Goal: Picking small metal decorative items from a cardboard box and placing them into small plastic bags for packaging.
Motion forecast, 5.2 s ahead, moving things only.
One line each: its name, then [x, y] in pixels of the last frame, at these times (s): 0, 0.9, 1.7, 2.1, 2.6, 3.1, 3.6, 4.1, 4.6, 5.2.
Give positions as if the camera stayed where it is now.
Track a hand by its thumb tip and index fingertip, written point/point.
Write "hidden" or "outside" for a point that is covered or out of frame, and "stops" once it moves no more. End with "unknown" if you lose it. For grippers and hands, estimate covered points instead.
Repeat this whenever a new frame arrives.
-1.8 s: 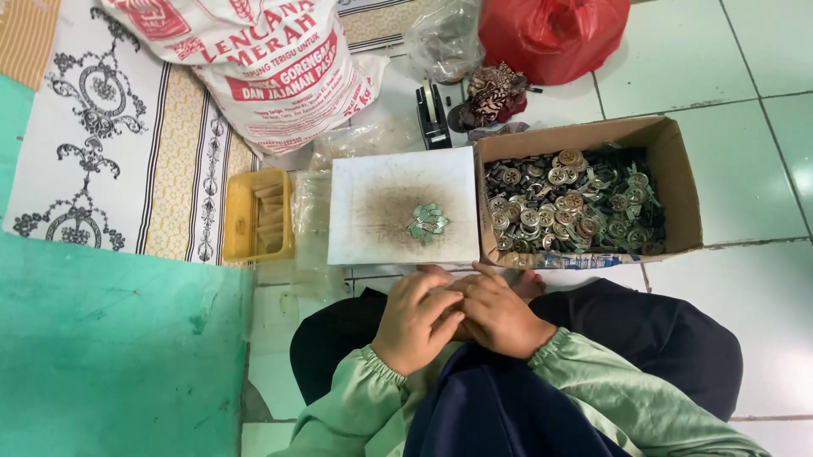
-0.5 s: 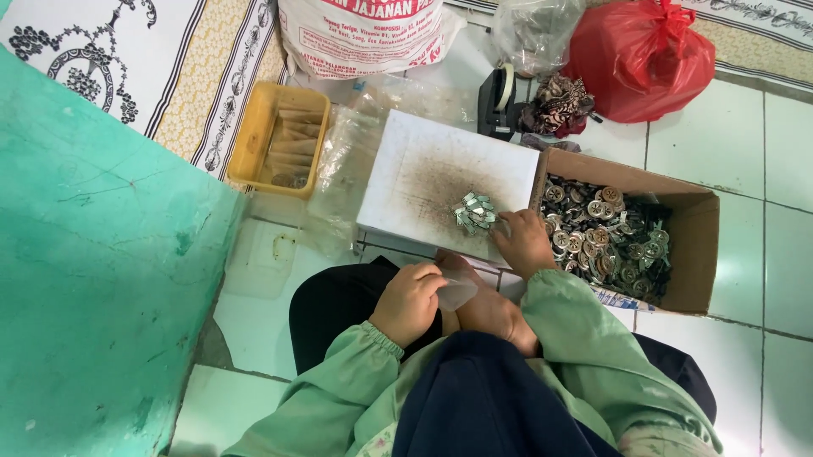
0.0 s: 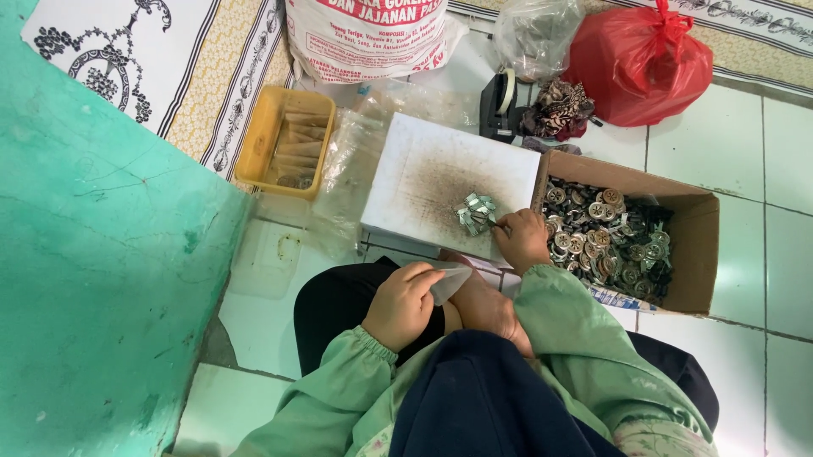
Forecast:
small clear plastic bag: [448, 281] [468, 280] [487, 268] [453, 274] [433, 269] [458, 270] [482, 275] [476, 258] [449, 244] [440, 246]
small silver metal clip: hidden hidden hidden hidden hidden [490, 250] [487, 290] hidden hidden hidden
left hand: [426, 282]/[447, 270] [451, 285]/[472, 266] [457, 267]/[484, 248] [417, 280]/[449, 260] [400, 279]/[425, 257] [426, 279]/[451, 259] [454, 280]/[482, 263] [434, 260]/[471, 241] [411, 253]/[441, 230] [408, 254]/[437, 233]
right hand: [495, 229]/[501, 227] [492, 277]/[502, 284] [507, 276]/[503, 267] [499, 235]/[496, 230] [476, 259]/[480, 248] [497, 257]/[495, 259] [517, 290]/[500, 296] [549, 230]/[549, 229] [495, 210]/[497, 195] [488, 209]/[491, 205]

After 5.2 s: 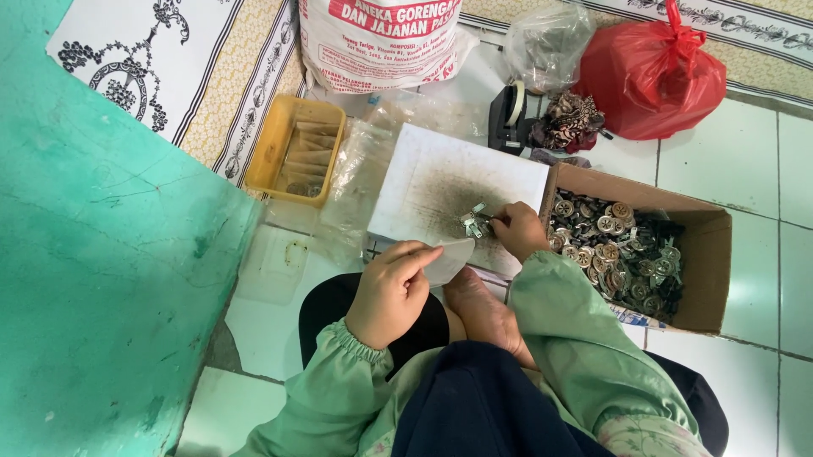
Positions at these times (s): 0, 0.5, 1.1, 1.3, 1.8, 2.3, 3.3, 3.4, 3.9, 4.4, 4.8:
small clear plastic bag: [448, 260] [475, 267] [487, 268] [480, 265] [461, 272] [461, 272] [475, 285] [479, 282] [484, 247] [452, 243] [455, 251]
small silver metal clip: [488, 217] [512, 221] [522, 234] hidden hidden hidden hidden hidden hidden hidden hidden
small silver metal clip: hidden hidden hidden hidden hidden [502, 225] [485, 283] hidden hidden hidden hidden
left hand: [416, 268]/[445, 247] [439, 271]/[469, 251] [451, 274]/[480, 253] [445, 271]/[474, 249] [429, 279]/[457, 259] [429, 280]/[458, 259] [456, 282]/[479, 264] [453, 282]/[479, 263] [441, 253]/[478, 231] [420, 253]/[445, 232] [425, 256]/[451, 235]
right hand: [494, 223]/[497, 219] [522, 225]/[525, 222] [534, 241]/[535, 234] [535, 221]/[535, 213] [501, 228]/[508, 216] [511, 232]/[515, 229] [497, 281]/[490, 279] [507, 274]/[501, 273] [520, 234]/[517, 226] [495, 238]/[499, 229] [511, 227]/[511, 219]

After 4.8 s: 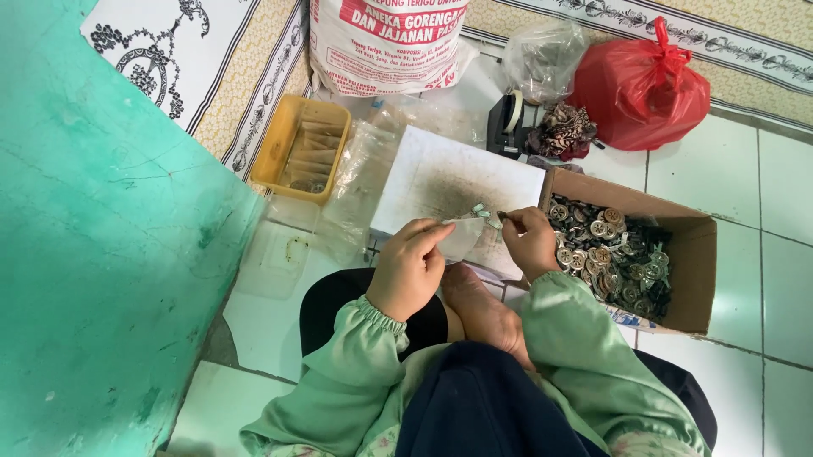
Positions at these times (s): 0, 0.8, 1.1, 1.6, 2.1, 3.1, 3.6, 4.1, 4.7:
small clear plastic bag: [461, 237] [477, 243] [468, 230] [457, 240] [454, 238] [467, 252] [470, 248] [456, 209] [433, 220]
small silver metal clip: hidden hidden hidden hidden [498, 229] [493, 236] [476, 248] hidden hidden
left hand: [432, 243]/[457, 222] [448, 248]/[474, 225] [436, 237]/[463, 216] [425, 246]/[452, 222] [424, 242]/[450, 220] [436, 258]/[462, 235] [445, 249]/[469, 228] [423, 214]/[448, 191] [403, 230]/[422, 205]
right hand: [507, 225]/[508, 218] [512, 231]/[508, 229] [520, 228]/[519, 218] [497, 226]/[503, 224] [500, 239]/[503, 226] [500, 238]/[502, 233] [490, 245]/[488, 243] [515, 193]/[515, 186] [480, 221]/[490, 209]

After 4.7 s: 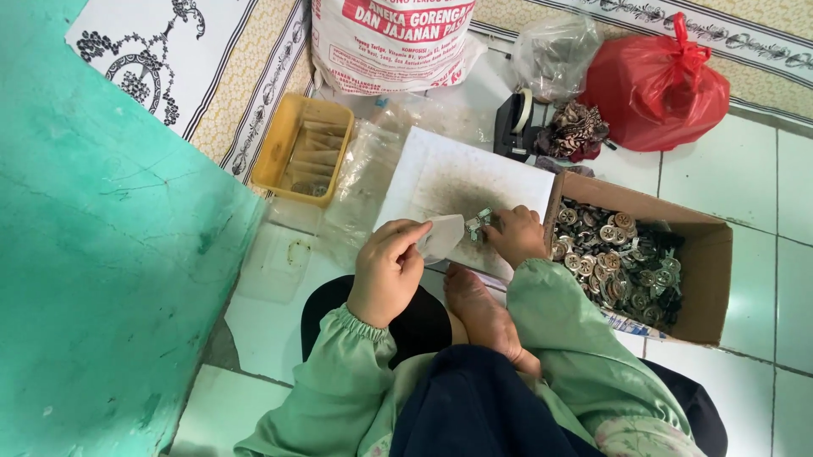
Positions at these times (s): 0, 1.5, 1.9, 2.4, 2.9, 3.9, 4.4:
small clear plastic bag: [442, 236] [454, 248] [457, 257] [458, 237] [456, 246] [466, 253] [468, 230]
small silver metal clip: [485, 221] [496, 204] hidden hidden hidden hidden hidden
left hand: [410, 246]/[431, 221] [424, 255]/[446, 230] [437, 256]/[457, 233] [429, 241]/[451, 218] [429, 250]/[451, 227] [439, 259]/[459, 236] [435, 234]/[461, 208]
right hand: [487, 229]/[496, 216] [502, 203]/[509, 202] [467, 248]/[464, 239] [499, 223]/[501, 217] [484, 233]/[492, 229] [521, 226]/[520, 222] [521, 216]/[512, 206]

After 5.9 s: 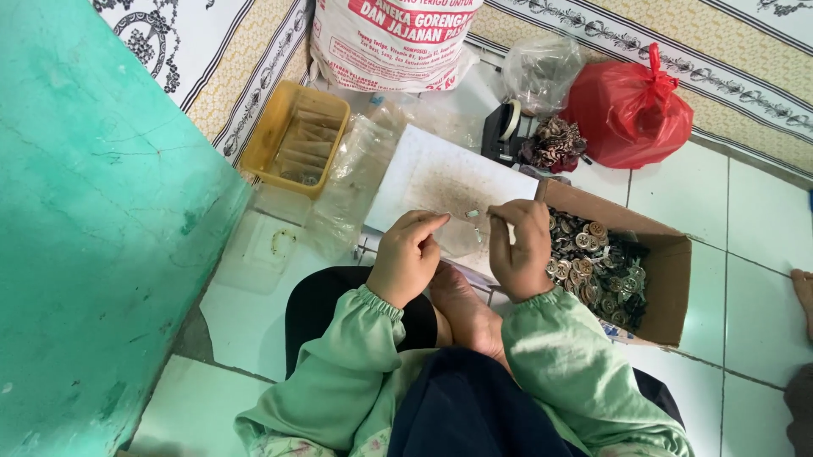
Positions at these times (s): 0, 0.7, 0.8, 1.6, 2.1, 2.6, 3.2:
small clear plastic bag: [459, 236] [467, 228] [464, 235] [449, 230] [451, 231] [461, 244] [505, 270]
small silver metal clip: [473, 213] [473, 213] [473, 212] [477, 206] [483, 200] [588, 302] hidden
left hand: [428, 237]/[450, 213] [440, 226]/[460, 203] [433, 232]/[453, 211] [420, 233]/[443, 208] [422, 233]/[444, 209] [438, 243]/[460, 221] [529, 299]/[536, 240]
right hand: [497, 214]/[488, 209] [502, 231]/[499, 224] [492, 236]/[490, 230] [481, 219]/[482, 209] [481, 214]/[483, 210] [478, 232]/[473, 226] [557, 288]/[570, 291]

